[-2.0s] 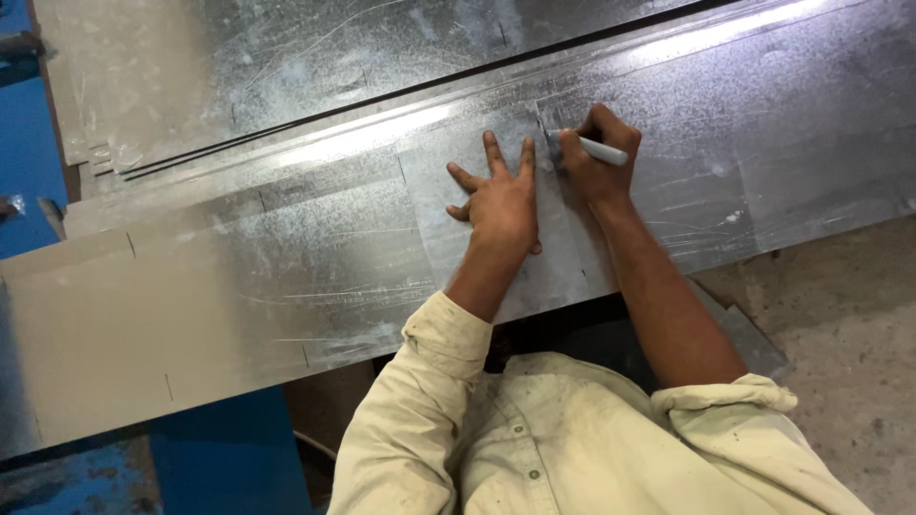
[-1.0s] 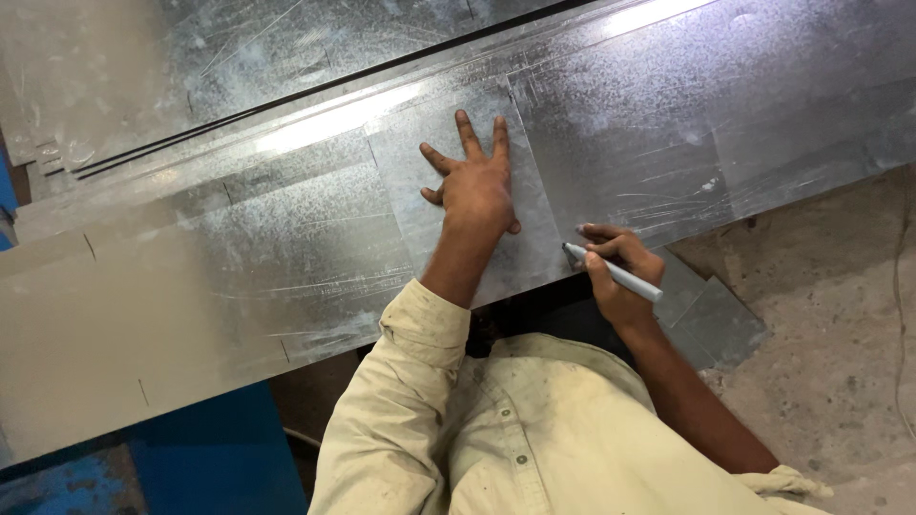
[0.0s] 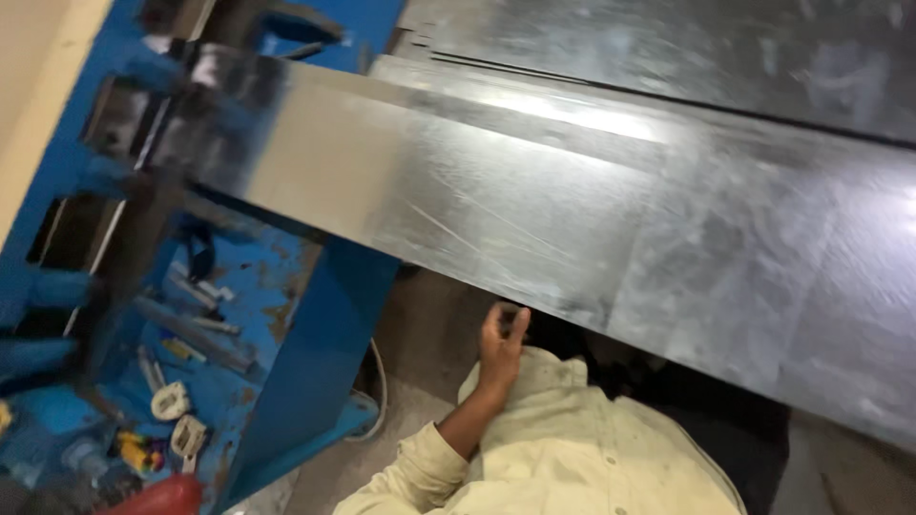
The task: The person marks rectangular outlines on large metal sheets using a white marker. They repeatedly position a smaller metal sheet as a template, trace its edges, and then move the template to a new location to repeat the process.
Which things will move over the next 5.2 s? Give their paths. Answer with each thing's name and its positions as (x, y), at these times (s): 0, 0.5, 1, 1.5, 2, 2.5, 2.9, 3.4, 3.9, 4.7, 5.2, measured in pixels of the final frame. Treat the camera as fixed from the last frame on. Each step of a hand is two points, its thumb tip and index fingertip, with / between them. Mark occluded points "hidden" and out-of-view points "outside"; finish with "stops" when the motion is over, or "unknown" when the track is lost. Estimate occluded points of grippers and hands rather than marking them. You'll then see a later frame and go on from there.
grey-white marker pen: (850, 429) (866, 422) (796, 420) (783, 426) (788, 426) (787, 409) (771, 407) (778, 410) (741, 387) (749, 378) (752, 376)
small rectangular metal template: (719, 265) (719, 265) (719, 265) (719, 265) (719, 265) (719, 265) (517, 211) (550, 231) (656, 273) (681, 259) (685, 256)
long galvanized metal sheet: (587, 226) (558, 221) (586, 227) (622, 232) stops
left hand: (525, 312)/(521, 315) (444, 272)/(449, 279) (392, 252)/(371, 255) (735, 430)/(747, 382) (720, 436)/(709, 390) (618, 308)/(599, 281) (532, 220)/(492, 190) (577, 246)/(531, 212) (581, 352)/(582, 268) (594, 327)/(599, 248) (596, 326)/(599, 249)
right hand: (839, 375)/(841, 349) (862, 401)/(850, 382) (749, 386)/(769, 378) (714, 382)/(753, 407) (697, 399)/(754, 411) (713, 370)/(756, 391) (701, 368)/(745, 390) (723, 360)/(753, 383) (686, 388)/(721, 354) (701, 365)/(733, 346) (700, 365)/(734, 343)

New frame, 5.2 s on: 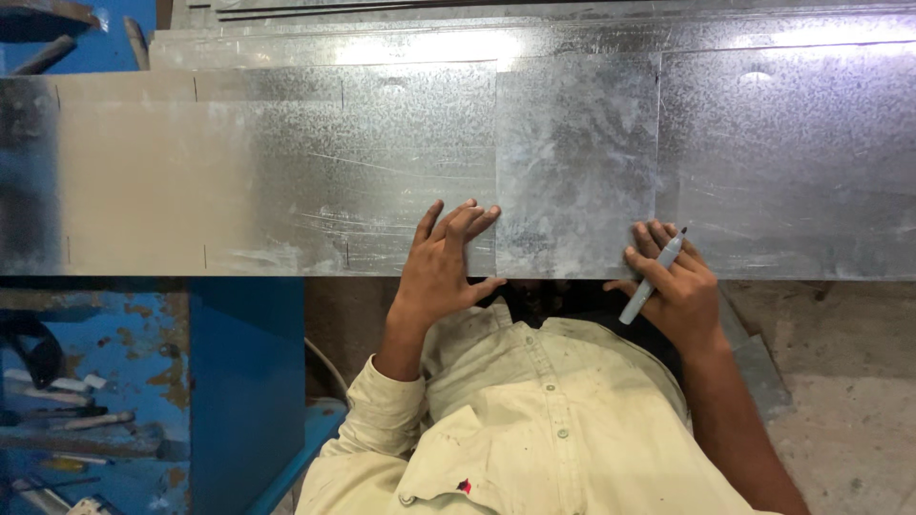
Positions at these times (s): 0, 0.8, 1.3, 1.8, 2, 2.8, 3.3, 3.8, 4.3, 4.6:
grey-white marker pen: (653, 278) (665, 282) (665, 279) (664, 277) (664, 275) (684, 286) (683, 291) (679, 293) (806, 257) (729, 145)
small rectangular metal template: (577, 173) (564, 172) (568, 171) (566, 171) (566, 170) (594, 172) (587, 179) (574, 186) (621, 177) (585, 186)
left hand: (505, 280)/(480, 205) (506, 276)/(483, 204) (508, 274)/(485, 202) (507, 274)/(487, 201) (506, 274)/(486, 202) (507, 279)/(488, 214) (503, 281)/(486, 217) (499, 281)/(486, 213) (523, 268)/(486, 183) (568, 254)/(575, 154)
right hand: (607, 282)/(630, 252) (625, 274)/(643, 256) (625, 272)/(643, 255) (624, 272)/(642, 251) (626, 273)/(642, 251) (651, 280)/(659, 262) (652, 280)/(658, 264) (647, 285)/(655, 270) (790, 240)/(770, 209) (710, 120)/(690, 110)

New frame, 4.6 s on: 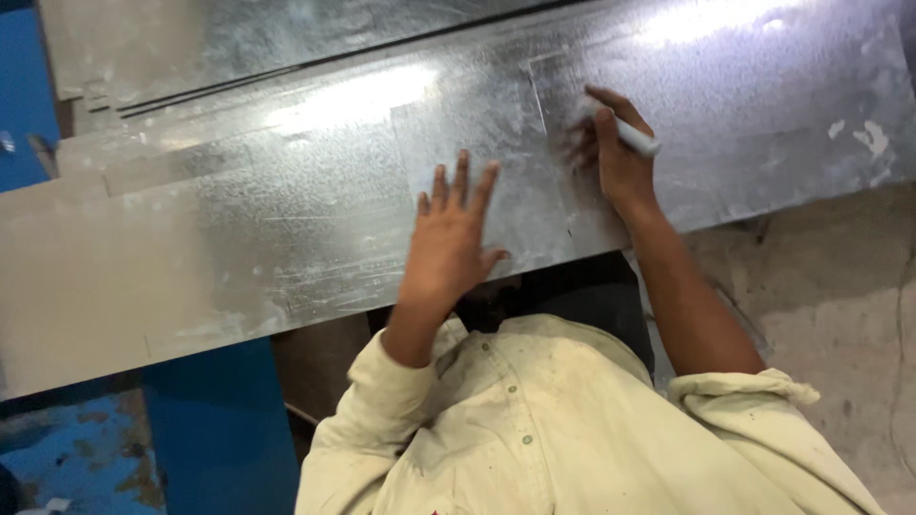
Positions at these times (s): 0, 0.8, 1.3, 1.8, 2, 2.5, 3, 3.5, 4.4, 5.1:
grey-white marker pen: (627, 132) (609, 275) (681, 170) (622, 78) (590, 100) (591, 106) (591, 123) (586, 109) (586, 104) (624, 126)
small rectangular metal template: (482, 186) (458, 197) (479, 188) (469, 171) (471, 157) (477, 154) (484, 162) stops
left hand: (507, 256)/(491, 161) (520, 257)/(503, 153) (526, 256)/(501, 150) (518, 257)/(509, 154) (516, 257)/(524, 160) stops
right hand: (605, 113)/(588, 106) (571, 280)/(581, 257) (709, 153)/(650, 164) (617, 52)/(589, 46) (571, 85)/(581, 92) (575, 86)/(586, 105) (576, 99)/(589, 117) (570, 87)/(578, 105) (569, 103)/(567, 82) (596, 123)/(598, 112)

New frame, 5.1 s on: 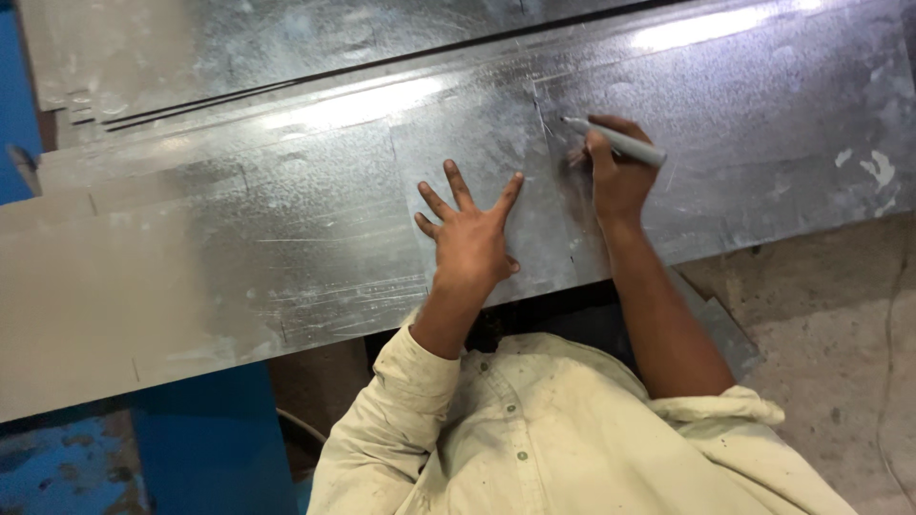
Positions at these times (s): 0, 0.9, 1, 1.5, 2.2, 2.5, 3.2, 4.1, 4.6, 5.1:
grey-white marker pen: (618, 140) (631, 291) (632, 295) (617, 227) hidden hidden (615, 276) (579, 275) (564, 268) (565, 263)
small rectangular metal template: (484, 203) (509, 210) (509, 210) (514, 212) (351, 255) (351, 255) (351, 255) (492, 224) (467, 219) (458, 224)
long galvanized metal sheet: (412, 216) (412, 216) (412, 216) (412, 216) (306, 238) (313, 233) (387, 223) (371, 221) stops
left hand: (515, 271)/(520, 175) (515, 273)/(518, 174) (516, 273)/(518, 174) (519, 272)/(523, 173) (343, 325)/(347, 323) (308, 326)/(309, 328) (202, 355)/(180, 374) (428, 292)/(388, 237) (447, 325)/(424, 244) (443, 315)/(415, 239)
right hand: (591, 137)/(592, 126) (601, 269)/(610, 269) (603, 271)/(611, 272) (587, 230)/(602, 230) (596, 193)/(591, 187) unknown

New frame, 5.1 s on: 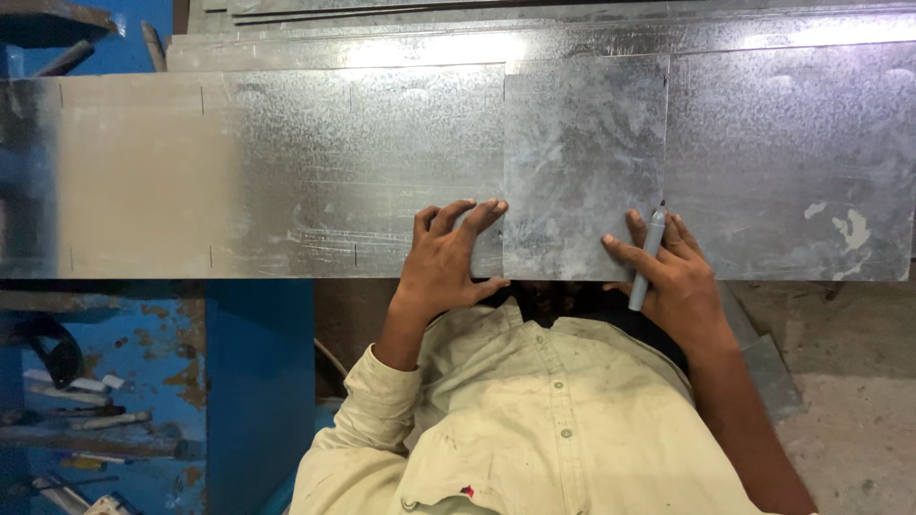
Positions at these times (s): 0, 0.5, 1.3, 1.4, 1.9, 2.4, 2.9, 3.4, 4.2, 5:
grey-white marker pen: (647, 257) (682, 267) (675, 269) (675, 270) (675, 268) (675, 267) (712, 275) (707, 283) (709, 277) (707, 267)
small rectangular metal template: (584, 176) (566, 179) (574, 177) (576, 177) (583, 177) (599, 179) (625, 173) (668, 188) (600, 154) (657, 139)
left hand: (506, 285)/(496, 202) (509, 285)/(493, 201) (510, 283)/(495, 203) (510, 282)/(496, 202) (507, 282)/(497, 203) (508, 282)/(501, 204) (514, 279)/(504, 196) (540, 273)/(524, 199) (506, 280)/(503, 197) (511, 273)/(489, 189)
right hand: (606, 288)/(609, 239) (631, 281)/(645, 245) (627, 277)/(644, 248) (628, 277)/(643, 248) (626, 277)/(643, 247) (629, 276)/(644, 246) (661, 283)/(675, 258) (661, 287)/(671, 269) (662, 277)/(670, 262) (663, 274)/(675, 251)

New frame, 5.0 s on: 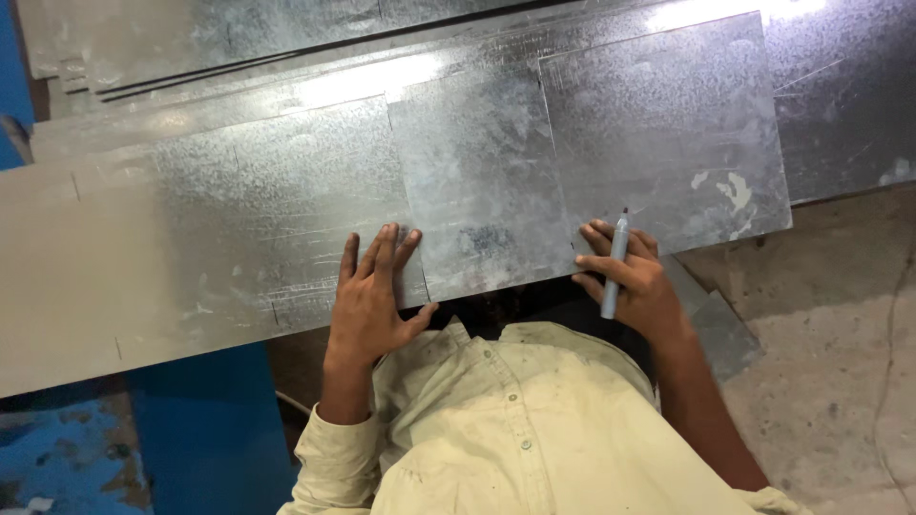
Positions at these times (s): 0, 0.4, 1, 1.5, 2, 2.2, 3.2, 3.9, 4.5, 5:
grey-white marker pen: (614, 266) (642, 176) (580, 107) (579, 98) (580, 106) (572, 101) (576, 94) (577, 96) (578, 83) (576, 80)
left hand: (437, 303)/(397, 225) (496, 261)/(459, 168) (491, 242)/(503, 141) (494, 228)/(511, 135) (481, 220)/(510, 137) stops
right hand: (578, 279)/(584, 256) (628, 174)/(610, 141) (554, 88)/(561, 89) (553, 80)/(560, 94) (555, 86)/(564, 98) (550, 83)/(559, 93) (559, 82)/(561, 76) (559, 76)/(560, 81) (558, 58)/(560, 86) (555, 59)/(561, 88)

